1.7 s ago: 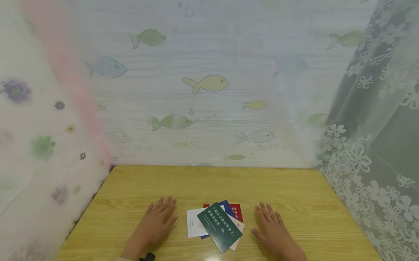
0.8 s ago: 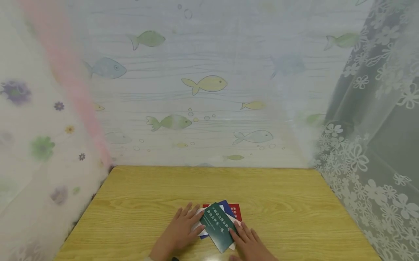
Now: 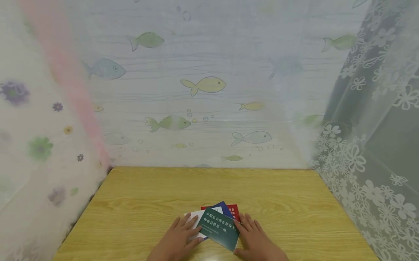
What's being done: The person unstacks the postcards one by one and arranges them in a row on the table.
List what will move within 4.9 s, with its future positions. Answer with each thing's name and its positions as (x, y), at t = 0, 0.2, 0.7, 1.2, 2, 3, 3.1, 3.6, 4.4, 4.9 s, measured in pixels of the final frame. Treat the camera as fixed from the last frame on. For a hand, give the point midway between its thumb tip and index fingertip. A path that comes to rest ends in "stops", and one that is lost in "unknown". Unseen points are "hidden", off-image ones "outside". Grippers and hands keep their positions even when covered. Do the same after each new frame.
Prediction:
dark green postcard: (218, 229) (218, 229) (219, 228) (218, 229) (219, 226) (217, 220) (217, 220) (214, 220) (212, 215) (209, 211)
left hand: (202, 234) (202, 238) (202, 225) (205, 223) (205, 219) (202, 215) (201, 216) (197, 218) (192, 214) (189, 210)
right hand: (231, 236) (233, 234) (234, 234) (232, 234) (233, 232) (234, 223) (234, 223) (231, 222) (228, 215) (226, 212)

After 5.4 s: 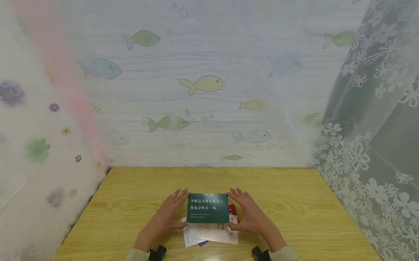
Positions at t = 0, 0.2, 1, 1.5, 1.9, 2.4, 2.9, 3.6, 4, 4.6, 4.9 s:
dark green postcard: (208, 207) (207, 206) (203, 202) (200, 199) (198, 196) (195, 193) (193, 186) (190, 182) stops
left hand: (187, 208) (187, 206) (184, 203) (181, 199) (180, 197) (178, 193) (176, 185) (175, 182) stops
right hand: (224, 208) (224, 207) (219, 202) (215, 198) (213, 195) (210, 192) (207, 186) (205, 183) (204, 181) unknown

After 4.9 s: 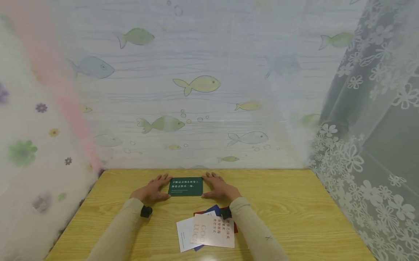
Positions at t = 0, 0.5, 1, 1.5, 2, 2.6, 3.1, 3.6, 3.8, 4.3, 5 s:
left hand: (170, 186) (169, 186) (170, 186) (174, 188) (184, 201) (191, 217) (195, 224) (195, 228) stops
right hand: (201, 186) (201, 186) (202, 184) (204, 192) (210, 204) (220, 220) (227, 226) (230, 230) (230, 230) (230, 232) (230, 234)

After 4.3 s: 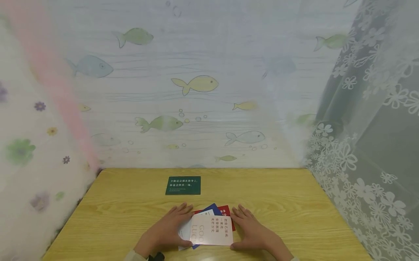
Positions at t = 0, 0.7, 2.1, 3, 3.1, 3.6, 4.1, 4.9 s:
pale pink GOOD LUCK postcard: (212, 230) (213, 231) (212, 226) (212, 221) (212, 220) (213, 217) (214, 214) (215, 209)
left hand: (193, 227) (195, 227) (193, 223) (192, 218) (192, 218) (193, 215) (193, 212) (194, 207)
right hand: (228, 230) (228, 232) (228, 228) (229, 222) (230, 221) (230, 217) (230, 215) (230, 210)

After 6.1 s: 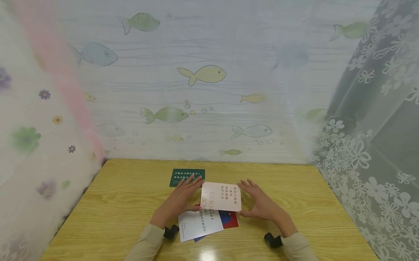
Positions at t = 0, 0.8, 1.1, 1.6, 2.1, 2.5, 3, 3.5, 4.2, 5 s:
pale pink GOOD LUCK postcard: (221, 196) (222, 190) (223, 187) (223, 184) (223, 181) stops
left hand: (201, 195) (204, 188) (205, 186) (205, 183) (206, 180) stops
right hand: (236, 198) (236, 191) (238, 189) (237, 185) (237, 183) (235, 180) (235, 178) (235, 178) (235, 178) (233, 184)

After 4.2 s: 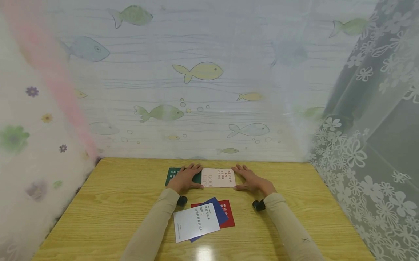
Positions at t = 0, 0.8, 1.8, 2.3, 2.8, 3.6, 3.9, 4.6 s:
right hand: (232, 177) (229, 183) (212, 215) (212, 215) (212, 217) stops

